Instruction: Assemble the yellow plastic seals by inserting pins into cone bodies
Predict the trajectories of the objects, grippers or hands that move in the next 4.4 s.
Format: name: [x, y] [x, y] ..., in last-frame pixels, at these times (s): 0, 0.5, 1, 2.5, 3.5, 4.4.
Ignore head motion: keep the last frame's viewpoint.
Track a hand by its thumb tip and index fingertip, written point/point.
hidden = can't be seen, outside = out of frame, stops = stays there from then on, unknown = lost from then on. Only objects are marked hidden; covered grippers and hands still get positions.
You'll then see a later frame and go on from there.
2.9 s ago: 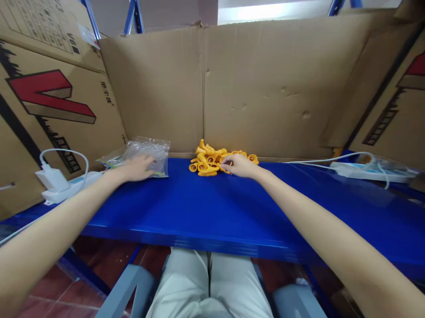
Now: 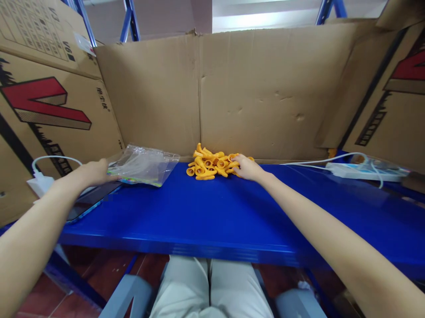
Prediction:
left hand: [122, 175]/[107, 169] [213, 168]/[208, 163] [213, 175]/[213, 163] [207, 160]/[208, 153] [214, 169]/[212, 166] [213, 170]/[211, 166]
right hand: [235, 167]/[230, 161] [227, 171]/[220, 162] [228, 166]/[224, 160] [223, 160]/[220, 155] [226, 165]/[223, 160] [231, 165]/[226, 163]

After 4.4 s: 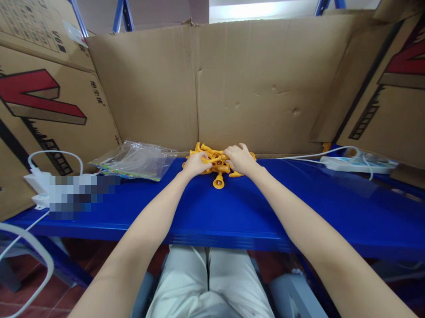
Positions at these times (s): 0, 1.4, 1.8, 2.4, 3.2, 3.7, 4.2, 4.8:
stack of clear plastic bags: [137, 161] [137, 161] [137, 161] [137, 161] [132, 159] stops
yellow T-handle screw pin: [205, 159] [183, 148] [169, 152] [179, 157] [181, 156] [171, 157] [175, 156] [170, 156]
yellow plastic cone body: [224, 156] [261, 157] stops
yellow T-handle screw pin: hidden hidden hidden hidden hidden hidden [245, 162] [241, 134]
yellow plastic cone body: hidden hidden hidden hidden hidden hidden [251, 153] [250, 135]
left hand: [210, 164]/[209, 161] [189, 155]/[187, 149] [175, 157]/[175, 155] [175, 167]/[182, 158] [178, 162]/[180, 161] [167, 165]/[170, 163] [173, 157]/[175, 155] [190, 156]/[193, 148]
right hand: [228, 159]/[223, 157] [262, 161]/[262, 158] [259, 162]/[256, 161] [259, 163]/[255, 160] [258, 163]/[255, 159] [260, 159]/[257, 159] [244, 155]/[248, 155] [248, 138]/[247, 134]

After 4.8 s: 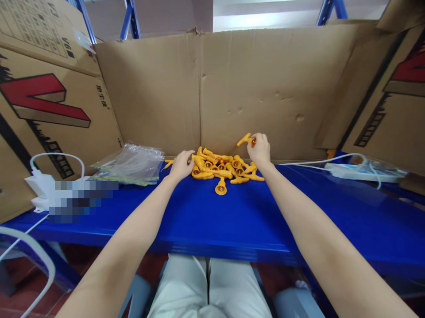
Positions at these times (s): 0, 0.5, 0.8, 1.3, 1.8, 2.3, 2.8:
yellow T-handle screw pin: [244, 140] [204, 158] [207, 165] [209, 166] [183, 150] [167, 147] [174, 156]
yellow plastic cone body: [253, 140] [221, 162] [223, 167] [239, 152] [277, 160] [271, 162] [269, 161]
left hand: [192, 160]/[195, 152] [202, 161]/[204, 153] [207, 169]/[209, 161] [209, 173]/[207, 173] [188, 157]/[187, 149] [172, 155]/[171, 150] [175, 164]/[177, 161]
right hand: [252, 144]/[250, 139] [219, 164]/[221, 161] [225, 170]/[222, 168] [241, 153]/[236, 152] [273, 160]/[276, 159] [271, 167]/[273, 162] [266, 170]/[264, 168]

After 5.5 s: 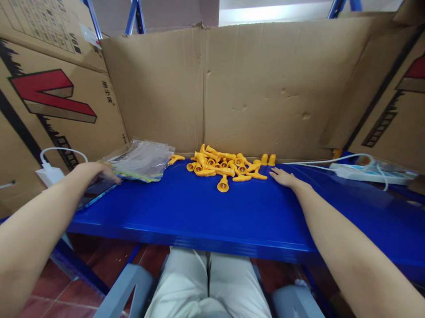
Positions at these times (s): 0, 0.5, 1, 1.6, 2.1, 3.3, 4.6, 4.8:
stack of clear plastic bags: [141, 161] [139, 159] [127, 150] [128, 154] [134, 157] stops
yellow T-handle screw pin: hidden hidden hidden hidden [253, 160] [216, 161] [208, 156] [209, 157]
yellow plastic cone body: hidden hidden hidden hidden [246, 152] [227, 151] [228, 156] [229, 155]
left hand: [120, 181]/[112, 171] [163, 168]/[169, 162] [153, 165]/[152, 163] [154, 167]/[156, 161] [165, 161]/[167, 156] [218, 160]/[222, 152] [210, 160]/[212, 153] [212, 161]/[212, 154]
right hand: [269, 171]/[268, 169] [269, 172]/[269, 170] [270, 172]/[269, 170] [251, 163]/[249, 163] [250, 161]/[251, 158] [223, 163]/[219, 164] [233, 157]/[228, 155] [233, 156]/[228, 153]

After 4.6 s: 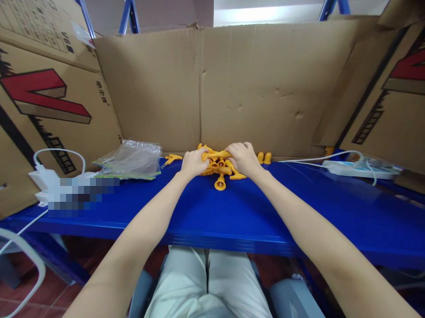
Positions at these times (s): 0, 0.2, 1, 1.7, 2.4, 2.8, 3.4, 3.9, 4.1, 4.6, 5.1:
yellow T-handle screw pin: [205, 155] [206, 156] [202, 159] [186, 149] [182, 152] [178, 149] [170, 152] [173, 156] [173, 156] [174, 158] [175, 161]
yellow plastic cone body: [224, 155] [226, 154] [245, 146] [280, 163] [276, 158] [272, 158] stops
yellow T-handle screw pin: [253, 174] [253, 174] [253, 174] [253, 174] [253, 174] [253, 174] [253, 174] [253, 174] [253, 174] [250, 167] [212, 154]
yellow plastic cone body: [253, 163] [253, 163] [253, 163] [253, 163] [253, 163] [253, 163] [253, 163] [253, 163] [253, 163] [258, 159] [226, 153]
left hand: [207, 159]/[209, 152] [209, 160]/[209, 153] [206, 161]/[205, 158] [192, 155]/[191, 148] [190, 149]/[188, 148] [186, 155]/[185, 150] [176, 162]/[175, 155] [175, 167]/[178, 162] [175, 167]/[178, 162] [194, 148]/[196, 143] [216, 162]/[214, 147]
right hand: [229, 156]/[224, 154] [229, 155]/[224, 152] [248, 148]/[245, 145] [277, 167]/[280, 167] [270, 164]/[271, 162] [269, 164]/[269, 163] [269, 165]/[268, 165] [270, 165]/[268, 166] [262, 162]/[256, 160] [262, 161]/[254, 159] [230, 152]/[225, 149]

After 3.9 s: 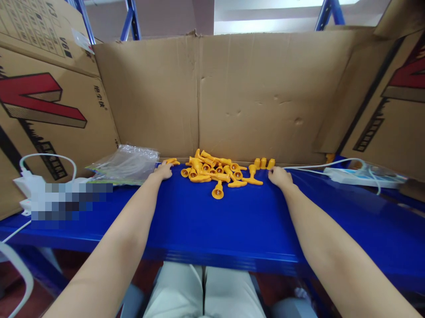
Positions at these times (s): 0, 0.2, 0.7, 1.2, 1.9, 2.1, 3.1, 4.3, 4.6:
yellow T-handle screw pin: [253, 181] [253, 181] [250, 174] [210, 160] [200, 162] [200, 164] [197, 162] [191, 156] [186, 154]
yellow plastic cone body: [252, 170] [252, 170] [257, 166] [225, 159] [216, 162] [216, 162] [228, 154] [266, 169] [261, 169]
left hand: [172, 173]/[175, 168] [172, 173]/[175, 168] [191, 154]/[194, 148] [214, 169]/[212, 153] [205, 169]/[203, 166] [204, 170]/[202, 165] [200, 166]/[198, 159] [192, 163]/[195, 159] [190, 161]/[189, 153]
right hand: [269, 172]/[268, 173] [262, 169]/[255, 166] [262, 168]/[253, 166] [229, 159]/[224, 155] [221, 160]/[216, 160] [219, 163]/[216, 160] [230, 157]/[227, 154] [261, 174]/[265, 177] [259, 174]/[261, 176]

